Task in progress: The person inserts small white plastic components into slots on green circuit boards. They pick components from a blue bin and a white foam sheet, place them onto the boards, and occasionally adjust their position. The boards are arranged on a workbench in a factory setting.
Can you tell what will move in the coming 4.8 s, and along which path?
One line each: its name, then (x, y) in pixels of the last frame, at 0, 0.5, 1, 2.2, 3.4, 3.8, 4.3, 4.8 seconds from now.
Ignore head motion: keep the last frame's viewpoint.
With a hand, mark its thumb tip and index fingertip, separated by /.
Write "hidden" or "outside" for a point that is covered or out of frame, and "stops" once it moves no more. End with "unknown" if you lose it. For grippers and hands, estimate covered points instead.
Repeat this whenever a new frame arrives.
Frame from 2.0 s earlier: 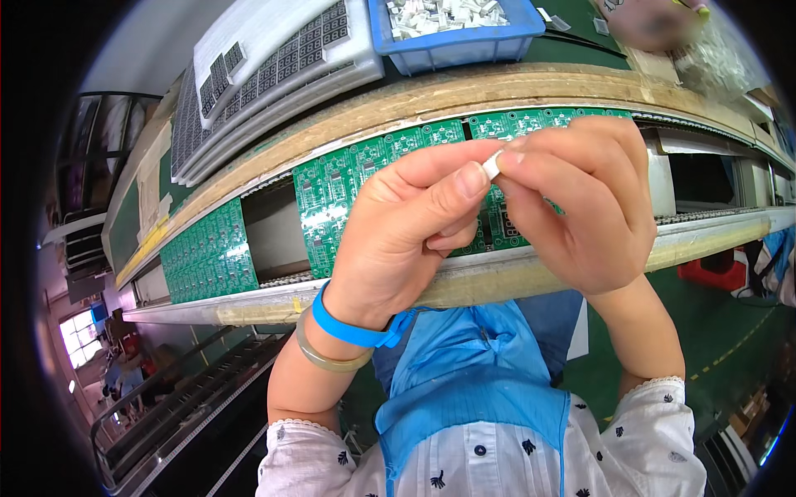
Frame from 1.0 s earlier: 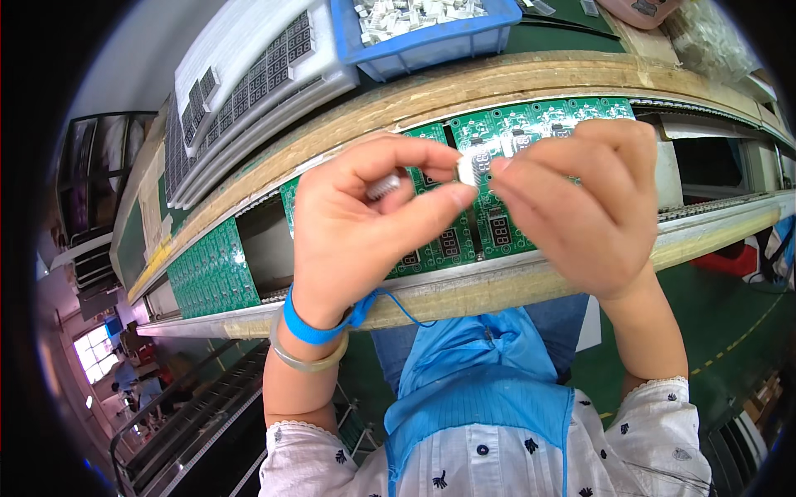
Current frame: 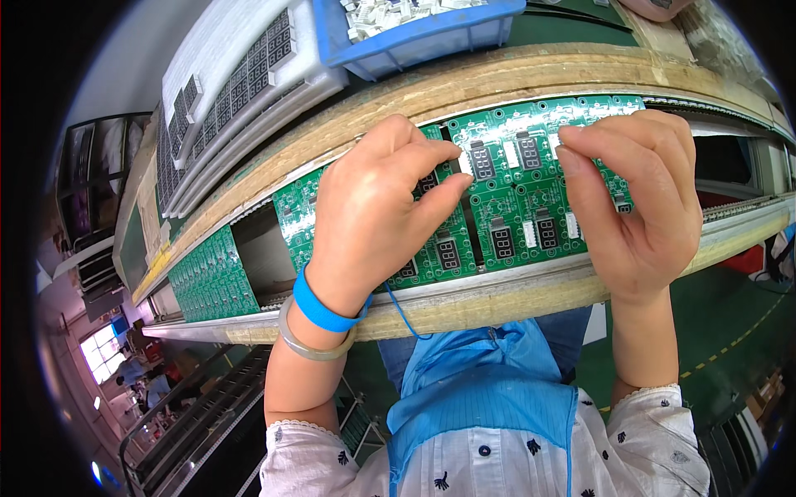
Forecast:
white plastic connector: (431, 268) (457, 303) (507, 301) (481, 276) (485, 242) (488, 241) hidden hidden
green circuit board panel: (550, 178) (550, 178) (550, 178) (550, 178) (550, 178) (550, 178) (578, 168) (595, 168)
left hand: (451, 182)/(451, 152) (372, 239)/(486, 234) (467, 302)/(493, 259) (470, 304)/(473, 261) (472, 259)/(478, 228) (477, 265)/(483, 228) (391, 257)/(385, 242) (347, 267)/(355, 253)
right hand: (573, 149)/(574, 133) (491, 317)/(471, 289) (508, 321)/(512, 284) (555, 295)/(558, 289) (561, 256)/(577, 244) (567, 253)/(584, 243) (464, 298)/(477, 267) (441, 280)/(452, 235)

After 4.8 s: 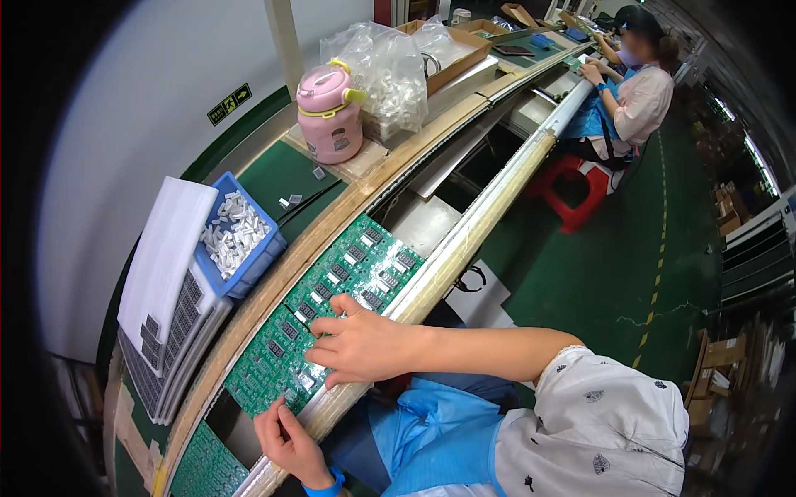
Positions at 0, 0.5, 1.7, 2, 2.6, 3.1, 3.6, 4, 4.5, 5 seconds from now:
white plastic connector: hidden hidden hidden hidden hidden (222, 330) (197, 292) hidden hidden hidden
green circuit board panel: (357, 273) (347, 286) (445, 174) (481, 133) (514, 115) stops
white foam sheet: (165, 255) (165, 255) (165, 255) (165, 255) (165, 255) (165, 255) (165, 255) (166, 266) (167, 255) (337, 398)
black seven-segment display: hidden hidden hidden hidden (151, 327) (151, 327) (151, 327) (149, 329) (185, 374) (242, 425)
left hand: (280, 407)/(281, 399) (287, 405)/(287, 397) (289, 403)/(287, 394) (284, 404)/(283, 397) (228, 383)/(231, 368) (220, 327)/(222, 301) (206, 290)/(189, 263) (193, 307)/(202, 297) (142, 399)/(156, 359) (243, 447)/(230, 424)
right hand: (333, 388)/(318, 358) (345, 367)/(325, 340) (433, 219)/(435, 213) (479, 161)/(475, 158) (463, 145)/(466, 139) (258, 243)/(254, 232) (219, 233)/(217, 223) (205, 222)/(179, 234) (175, 308)/(147, 309) (274, 439)/(242, 442)

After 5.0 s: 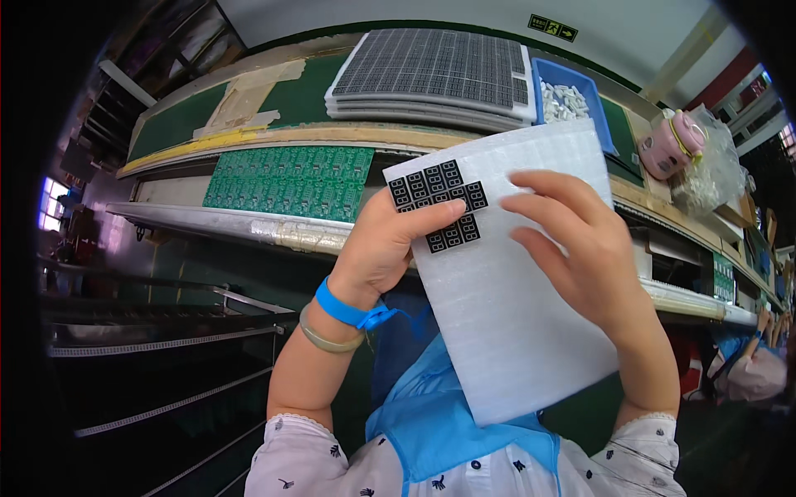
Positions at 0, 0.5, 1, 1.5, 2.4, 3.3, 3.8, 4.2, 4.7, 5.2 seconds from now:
white foam sheet: (516, 273) (454, 268) (396, 269) (385, 265) (400, 262) (407, 261) (412, 258) (403, 262) (406, 271) (384, 259)
black seven-segment display: (474, 195) (445, 178) (559, 177) (527, 189) (515, 191) (516, 192) hidden hidden hidden (520, 195)
black seven-segment display: (451, 174) (434, 149) hidden hidden hidden hidden (357, 180) (388, 182) (400, 195) (530, 207)
black seven-segment display: (434, 179) (417, 149) hidden hidden hidden hidden hidden (374, 179) (387, 192) hidden
black seven-segment display: (399, 191) (383, 146) hidden hidden hidden hidden hidden (345, 178) (355, 192) hidden
left hand: (459, 206)/(463, 181) (428, 181)/(429, 149) (348, 195)/(352, 171) (308, 200)/(317, 177) (311, 205)/(319, 182) (315, 202)/(321, 177) (351, 200)/(352, 172) (380, 205)/(386, 187) (391, 205)/(396, 199) (291, 188)/(300, 175)
right hand: (522, 238)/(514, 204) (451, 194)/(450, 174) (570, 194)/(569, 177) (536, 210)/(536, 196) (533, 214)/(531, 199) (533, 214)/(531, 199) (517, 182)/(513, 168) (396, 186)/(387, 167) (402, 203)/(401, 188) (535, 218)/(532, 199)

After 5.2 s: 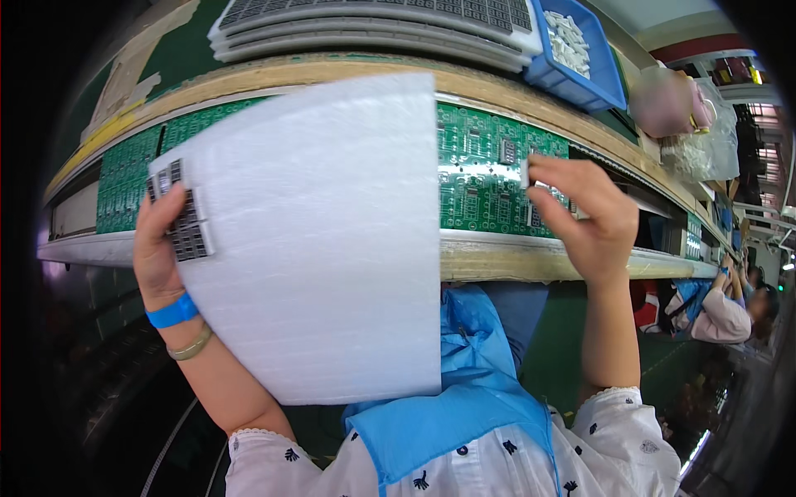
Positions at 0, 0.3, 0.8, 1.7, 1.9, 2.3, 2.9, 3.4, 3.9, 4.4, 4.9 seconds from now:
white foam sheet: (317, 236) (315, 230) (319, 230) (322, 232) (327, 229) (333, 232) (349, 268) (361, 289) (306, 285) (297, 300) (294, 295)
black seven-segment display: (526, 174) (514, 208) (506, 210) (508, 210) (508, 210) (509, 210) hidden hidden (505, 210) stops
black seven-segment display: hidden hidden hidden hidden hidden hidden (321, 158) (368, 169) (502, 148) (477, 144) (476, 144)
black seven-segment display: hidden hidden hidden hidden hidden hidden (268, 157) (317, 163) (185, 201) (194, 234) (193, 233)
left hand: (172, 190)/(182, 164) (158, 199)/(172, 174) (151, 204)/(166, 180) (158, 203)/(171, 176) (159, 202)/(174, 176) (159, 204)/(173, 178) (332, 190)/(331, 163) (376, 208)/(372, 177) (216, 214)/(225, 192) (227, 269)/(234, 225) (224, 270)/(231, 221)
right hand: (532, 189)/(533, 166) (521, 224)/(522, 207) (514, 227)/(516, 209) (516, 224)/(519, 209) (517, 226)/(519, 211) (515, 226)/(517, 211) (430, 185)/(412, 157) (378, 195)/(370, 156) (509, 164)/(510, 144) (487, 159)/(487, 143) (487, 160)/(486, 144)

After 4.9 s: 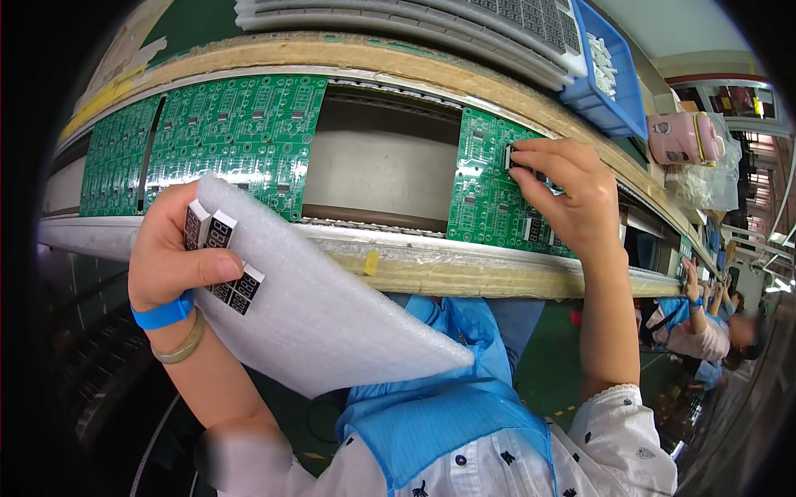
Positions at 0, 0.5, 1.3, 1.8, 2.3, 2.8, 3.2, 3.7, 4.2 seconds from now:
white foam sheet: (311, 304) (316, 306) (450, 323) (459, 314) (486, 296) (486, 296) (489, 297) (488, 301) (458, 335)
black seven-segment display: hidden hidden hidden (490, 247) (497, 247) (490, 249) (491, 249) (497, 247) (519, 272)
black seven-segment display: (194, 226) (198, 223) (356, 234) (454, 244) (472, 242) (470, 243) (472, 243) (471, 243) (464, 266)
left hand: (232, 273)/(240, 214) (238, 271)/(245, 212) (499, 281)/(511, 204) (476, 183)/(499, 150) (466, 168)/(493, 151) (467, 169)/(490, 152) (464, 167)/(488, 152) (471, 166)/(487, 148) (472, 293)/(474, 250)
right hand: (518, 176)/(521, 160) (518, 175)/(522, 162) (483, 304)/(510, 259) (478, 313)/(503, 266) (501, 296)/(508, 269) (491, 307)/(506, 265) (497, 295)/(505, 269) (499, 299)/(510, 271) (507, 305)/(535, 278)

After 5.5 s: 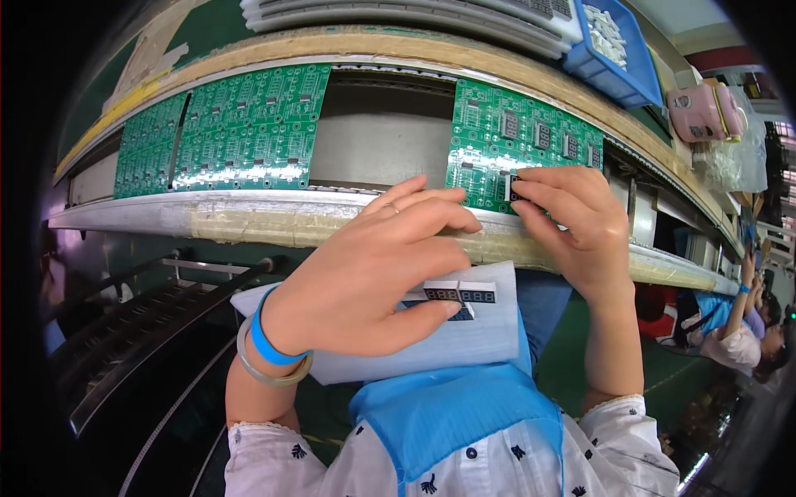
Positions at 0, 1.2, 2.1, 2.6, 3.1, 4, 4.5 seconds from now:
white foam sheet: (404, 329) (382, 307) (384, 309) (410, 322) (443, 316) (502, 296) (508, 292)
black seven-segment display: (442, 294) (460, 284) (458, 284) (455, 284) (466, 248) (484, 191) (482, 191)
left hand: (441, 310)/(448, 273) (447, 292)/(454, 261) (446, 291)/(454, 261) (451, 294)/(459, 258) (481, 281)/(504, 241) (467, 200)/(493, 186) (464, 200)/(490, 186)
right hand: (523, 205)/(524, 187) (528, 209)/(521, 186) (519, 211)/(517, 191) (508, 280)/(525, 236) (504, 289)/(518, 258) (503, 296)/(530, 259) (505, 296)/(534, 258)

